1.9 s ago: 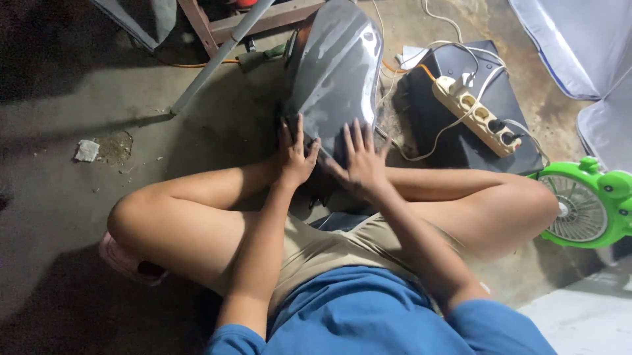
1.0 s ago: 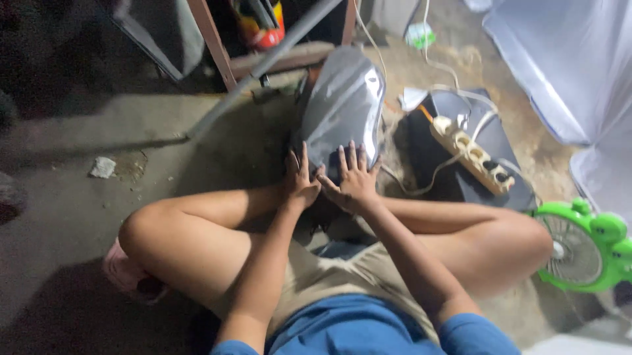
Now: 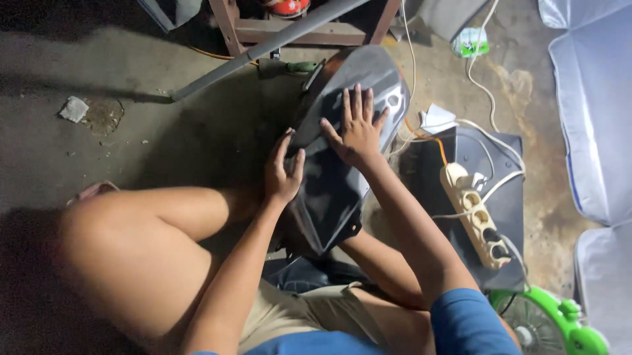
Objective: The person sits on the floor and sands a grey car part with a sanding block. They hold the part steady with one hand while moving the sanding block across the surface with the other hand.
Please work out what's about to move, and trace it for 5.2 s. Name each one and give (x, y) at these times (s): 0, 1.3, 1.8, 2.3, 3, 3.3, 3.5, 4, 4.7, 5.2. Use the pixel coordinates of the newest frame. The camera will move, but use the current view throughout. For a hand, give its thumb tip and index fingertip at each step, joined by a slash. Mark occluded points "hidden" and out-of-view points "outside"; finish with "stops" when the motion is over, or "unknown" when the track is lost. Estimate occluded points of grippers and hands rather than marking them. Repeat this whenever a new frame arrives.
grey glossy vehicle part: (341, 143) (345, 107) (362, 103) (347, 108) (348, 106) (350, 106) (349, 107) (354, 108) (354, 113) (346, 106)
small dark sanding block: hidden hidden (362, 169) (354, 168) (347, 165) (345, 183) (352, 167) (345, 165) (338, 176) (334, 184)
left hand: (303, 151)/(295, 132) (338, 157)/(329, 139) (369, 194)/(363, 169) (390, 211)/(361, 170) (375, 198)/(368, 154) (388, 223)/(361, 173) (396, 201)/(367, 156) (393, 193)/(360, 152) (377, 234)/(359, 161) (377, 225)/(349, 170)
right hand: (322, 122)/(347, 91) (332, 177)/(346, 135) (360, 179)/(357, 156) (355, 184)/(350, 159) (388, 168)/(383, 159) (393, 158)/(385, 151) (398, 159)/(386, 153) (415, 154)/(391, 149) (401, 150)/(386, 143) (388, 150)/(379, 139)

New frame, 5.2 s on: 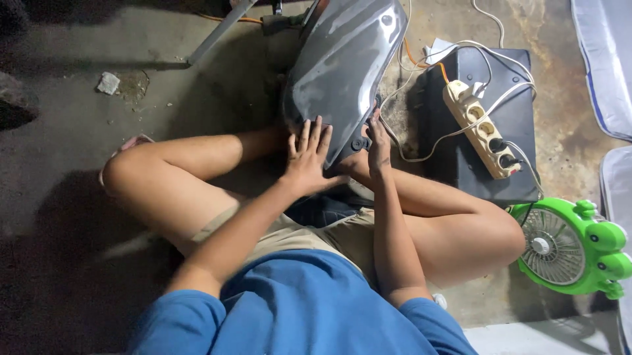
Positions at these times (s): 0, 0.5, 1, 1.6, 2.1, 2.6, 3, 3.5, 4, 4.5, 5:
small dark sanding block: (313, 136) (316, 129) (319, 122) (319, 136) (317, 133) (317, 126) (320, 130) (320, 123) (316, 136) stops
left hand: (345, 182)/(330, 128) (351, 160)/(331, 115) (357, 157)/(333, 113) (353, 172)/(333, 128) (349, 168)/(333, 126) (356, 157)/(331, 118) (356, 163)/(334, 122) (359, 156)/(334, 115) (352, 167)/(332, 127) (352, 163)/(336, 124) (352, 159)/(334, 120)
right hand: (372, 118)/(371, 109) (379, 118)/(379, 110) (361, 127)/(358, 125) (356, 122)/(354, 125) (357, 121)/(359, 115) (355, 122)/(358, 116) (357, 121)/(358, 114) (357, 121)/(359, 116) (355, 122)/(357, 116) (359, 120)/(362, 112) (360, 122)/(363, 115)

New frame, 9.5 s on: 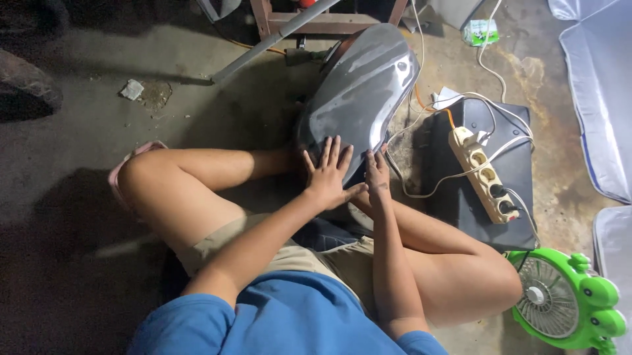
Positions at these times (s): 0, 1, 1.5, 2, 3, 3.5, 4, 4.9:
left hand: (365, 187)/(350, 149) (363, 200)/(350, 156) (362, 202)/(348, 160) (362, 193)/(350, 152) (367, 183)/(348, 144) (369, 178)/(351, 141) (369, 181)/(349, 142) (372, 184)/(354, 145)

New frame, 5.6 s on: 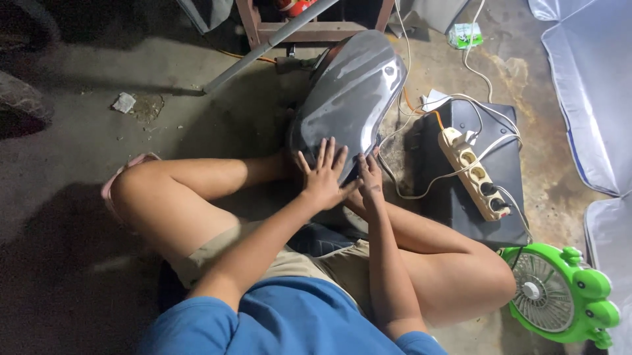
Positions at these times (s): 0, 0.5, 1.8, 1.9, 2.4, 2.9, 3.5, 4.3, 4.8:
left hand: (360, 184)/(344, 149) (363, 195)/(355, 160) (361, 191)/(344, 153) (362, 181)/(341, 144) (358, 179)/(336, 142) (365, 185)/(343, 147) (359, 192)/(341, 154) (361, 184)/(339, 147) (359, 183)/(337, 146)

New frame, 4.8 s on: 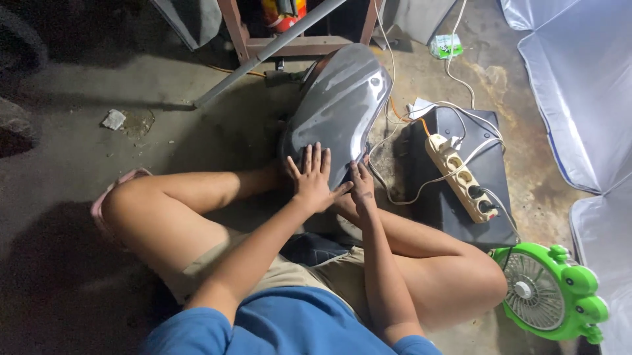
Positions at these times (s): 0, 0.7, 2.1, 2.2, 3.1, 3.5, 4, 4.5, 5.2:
small dark sanding block: (313, 161) (315, 176) (318, 162) (317, 170) (322, 161) (324, 157) (316, 153) (320, 149) (314, 130)
left hand: (349, 187)/(326, 152) (348, 210)/(331, 169) (353, 194)/(334, 157) (352, 202)/(334, 163) (355, 191)/(340, 152) (357, 187)/(344, 148) (350, 181)/(337, 145) (352, 185)/(343, 144) (339, 147)/(332, 123)

